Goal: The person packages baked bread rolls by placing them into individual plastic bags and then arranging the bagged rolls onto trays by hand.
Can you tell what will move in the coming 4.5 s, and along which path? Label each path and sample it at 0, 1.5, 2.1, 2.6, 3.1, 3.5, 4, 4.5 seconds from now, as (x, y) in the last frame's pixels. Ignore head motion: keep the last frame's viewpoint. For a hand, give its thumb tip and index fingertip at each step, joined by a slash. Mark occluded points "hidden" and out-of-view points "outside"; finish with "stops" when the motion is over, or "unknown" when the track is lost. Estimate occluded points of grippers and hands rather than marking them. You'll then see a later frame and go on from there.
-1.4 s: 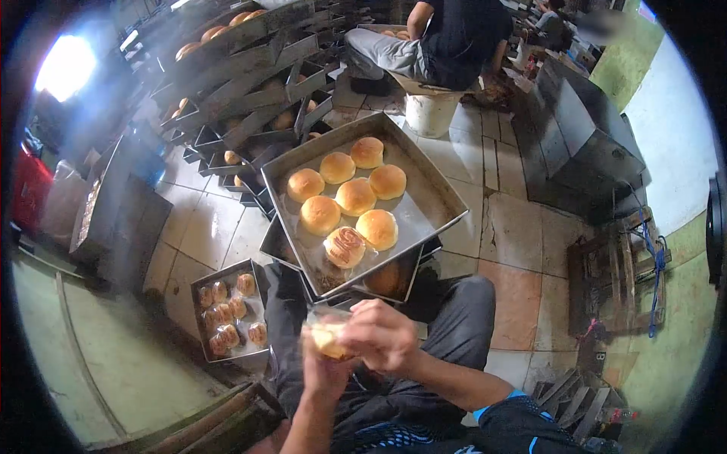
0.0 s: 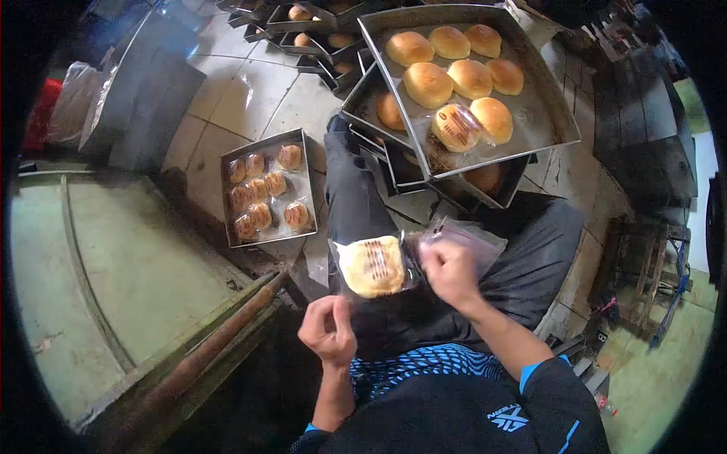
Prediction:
bread roll in printed plastic bag: (373, 267) (538, 116) stops
golden bread roll: (492, 119) (492, 119) (494, 125) (464, 215) (424, 271) (357, 190) (347, 194) (411, 254)
clear printed plastic bag: hidden (441, 206) (398, 190) (413, 206) (334, 226) (352, 184) (347, 196) (410, 252)
left hand: (340, 299)/(340, 302) (403, 179)/(406, 177) (342, 172)/(351, 170) (388, 187)/(392, 179) (334, 366)/(388, 197) (313, 214)/(360, 161) (302, 198)/(344, 165) (366, 255)/(362, 246)
right hand: (423, 245)/(428, 258) (513, 208)/(512, 200) (500, 98)/(503, 104) (489, 241)/(482, 207) (473, 336)/(466, 330) (432, 312)/(404, 284) (454, 327)/(445, 318) (452, 229)/(444, 221)

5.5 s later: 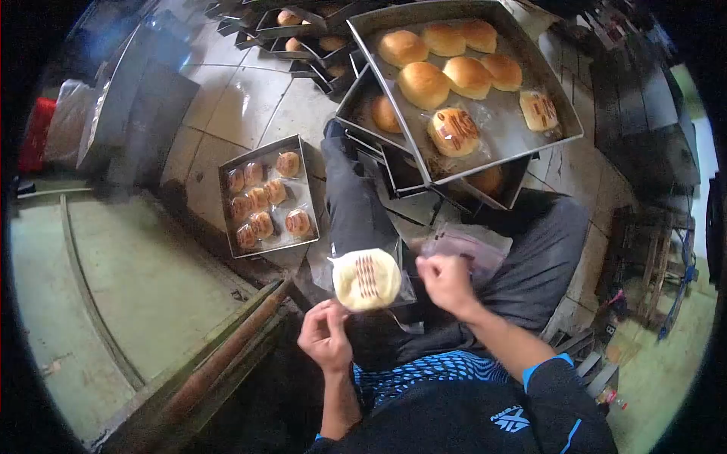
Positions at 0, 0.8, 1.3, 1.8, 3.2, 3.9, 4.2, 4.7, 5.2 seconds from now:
golden bread roll: (367, 279) (496, 117) stops
golden bread roll: (502, 72) (502, 72) (502, 72) (502, 72) (465, 222) (392, 295) (354, 193) (345, 201) (426, 264)
clear printed plastic bag: (367, 279) (496, 117) stops
clear printed plastic bag: hidden hidden (477, 240) (380, 199) (397, 212) (325, 243) (353, 189) (345, 200) (424, 261)
left hand: (331, 302)/(337, 305) (463, 236)/(461, 223) (467, 239)/(462, 222) (343, 183)/(349, 185) (362, 195)/(362, 192) (317, 413)/(319, 230) (325, 240)/(369, 184) (298, 219)/(344, 173) (388, 270)/(383, 248)
right hand: (419, 260)/(429, 274) (530, 171)/(533, 167) (547, 218)/(545, 212) (514, 60)/(517, 67) (496, 241)/(472, 203) (450, 360)/(419, 360) (435, 321)/(411, 303) (500, 408)/(495, 410) (455, 250)/(454, 242)

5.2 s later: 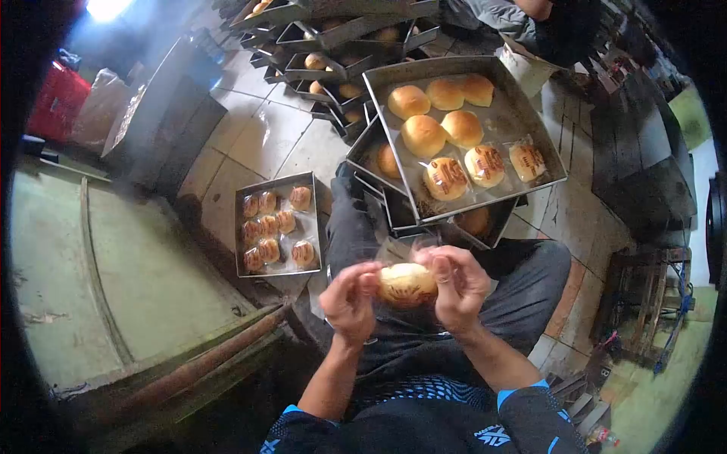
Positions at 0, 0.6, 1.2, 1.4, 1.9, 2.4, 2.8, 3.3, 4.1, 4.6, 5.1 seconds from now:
golden bread roll: (407, 285) (362, 247) (349, 288) (355, 267) (508, 122) stops
golden bread roll: (461, 128) (461, 128) (461, 128) (461, 128) (461, 128) (461, 128) (461, 128) (461, 128) (464, 130) (476, 131) (448, 240)
clear printed plastic bag: (407, 285) (366, 250) (349, 289) (355, 267) (508, 122) stops
clear printed plastic bag: hidden hidden hidden hidden hidden (460, 277) (430, 245) (455, 282) (350, 220) (372, 207) (405, 231)
left hand: (370, 279)/(369, 263) (337, 254)/(333, 252) (310, 298)/(316, 301) (312, 248)/(318, 247) (441, 271)/(441, 261) (460, 278)/(455, 262) (397, 237)/(396, 235) (424, 298)/(415, 278) (322, 211)/(328, 213) (334, 210)/(337, 209) (368, 226)/(370, 223)
right hand: (425, 267)/(425, 260) (365, 242)/(374, 240) (397, 273)/(404, 267) (370, 282)/(363, 243) (529, 149)/(528, 150) (491, 264)/(489, 255) (477, 234)/(480, 221) (489, 256)/(487, 248) (468, 106)/(476, 109) (498, 109)/(492, 110) (462, 256)/(454, 226)

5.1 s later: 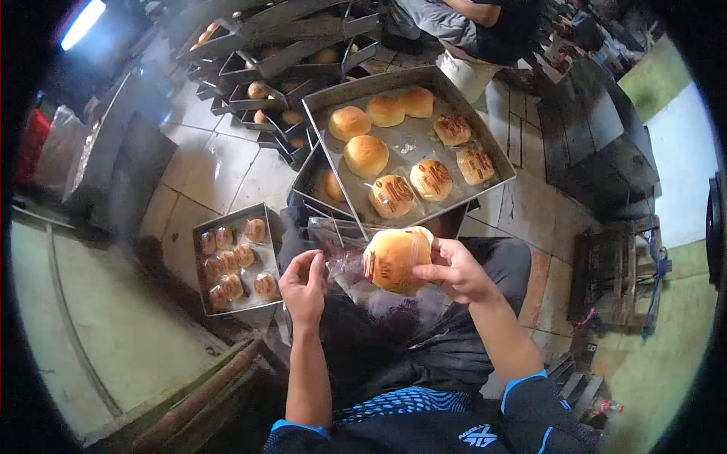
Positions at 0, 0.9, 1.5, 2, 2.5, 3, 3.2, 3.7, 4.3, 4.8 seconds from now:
golden bread roll: (398, 260) (337, 257) (294, 260) (355, 311) (348, 293) (336, 311) (345, 314) (315, 283) (334, 317) (323, 266)
clear printed plastic bag: (354, 257) (343, 257) (294, 264) (355, 311) (350, 293) (339, 311) (347, 314) (314, 289) (334, 317) (323, 266)
left hand: (318, 255)/(320, 252) (322, 301)/(343, 237) (255, 266)/(290, 239) (308, 310)/(308, 299) (288, 295)/(278, 271) (269, 315)/(269, 304) (294, 311)/(283, 300) (279, 300)/(278, 300) (298, 338)/(301, 341) (256, 277)/(262, 267)
right hand: (414, 274)/(402, 244) (373, 333)/(352, 302) (391, 370)/(385, 360) (373, 291)/(374, 281) (364, 259)/(361, 258) (364, 299)/(366, 288) (369, 280)/(366, 275) (336, 285)/(342, 280) (359, 305)/(368, 317) (328, 277)/(325, 239)

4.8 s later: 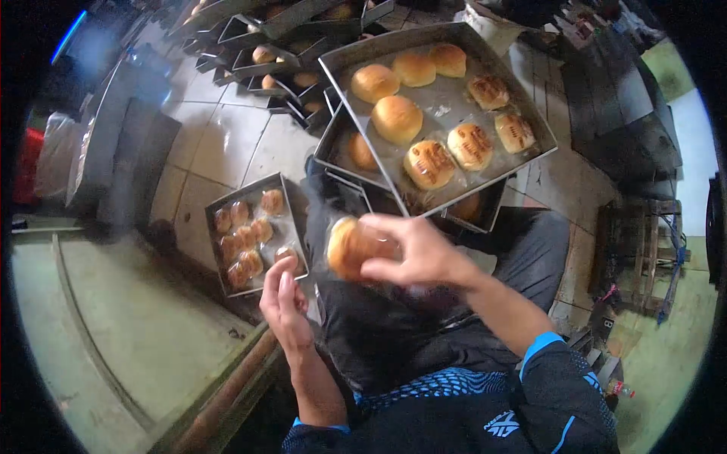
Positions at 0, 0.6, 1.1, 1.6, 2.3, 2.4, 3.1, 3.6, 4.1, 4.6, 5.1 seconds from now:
golden bread roll: (358, 249) (450, 100) stops
golden bread roll: (396, 119) (396, 119) (396, 119) (405, 122) (436, 178) (436, 230) (428, 302) (406, 303) (383, 229) (399, 281) (350, 271)
clear printed plastic bag: (358, 249) (450, 100) stops
clear printed plastic bag: hidden (459, 278) (451, 259) (358, 237) (359, 209) (373, 225) (370, 225) (390, 278) (381, 229) (396, 278) (350, 269)
left hand: (284, 272)/(290, 258) (449, 263)/(443, 261) (408, 237)/(410, 231) (301, 224)/(310, 219) (323, 215)/(330, 214) (345, 223)/(350, 223) (453, 419)/(421, 286) (418, 432)/(376, 253) (352, 266)/(376, 217) (354, 296)/(410, 272) (320, 310)/(317, 303)
right hand: (371, 268)/(364, 222) (472, 271)/(477, 259) (516, 240)/(516, 233) (397, 89)/(406, 92) (478, 176)/(455, 159) (468, 249)/(451, 215) (468, 371)/(462, 367) (452, 368)/(432, 362) (418, 346)/(408, 339) (436, 319)/(441, 301) (399, 275)/(399, 268)

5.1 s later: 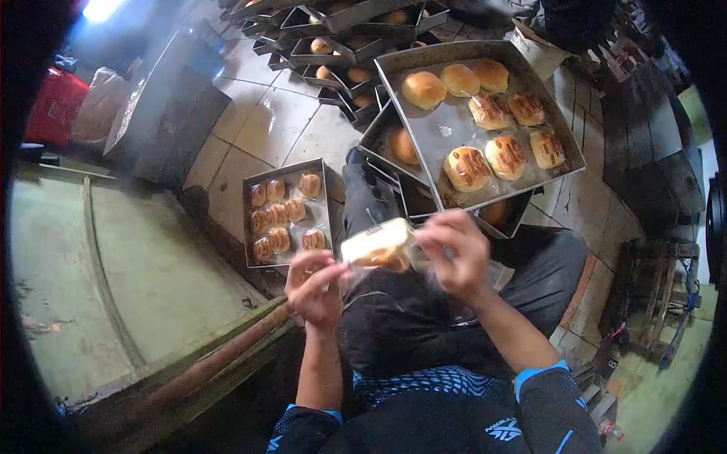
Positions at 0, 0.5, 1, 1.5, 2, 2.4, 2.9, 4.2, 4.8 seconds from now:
golden bread roll: (377, 244) (371, 217) (371, 272) (446, 131) (442, 122) stops
golden bread roll: (491, 76) (491, 76) (491, 76) (491, 76) (491, 76) (491, 76) (495, 78) (470, 225) (439, 264)
clear printed plastic bag: (377, 244) (373, 218) (371, 273) (447, 132) (442, 122) stops
clear printed plastic bag: hidden hidden hidden hidden (470, 271) (477, 248) (386, 200) (421, 216) (378, 221)
left hand: (344, 267)/(343, 261) (327, 223)/(332, 224) (334, 287)/(337, 292) (411, 242)/(402, 232) (466, 259)/(459, 257) (434, 225)/(438, 222) (345, 193)/(352, 195) (381, 200)/(384, 195) (356, 302)/(381, 188)
right hand: (422, 246)/(423, 239) (399, 174)/(407, 193) (408, 263)/(414, 255) (463, 124)/(468, 125) (481, 277)/(480, 267) (526, 227)/(525, 222) (498, 61)/(508, 66) (489, 249)/(479, 215) (464, 321)/(459, 311)

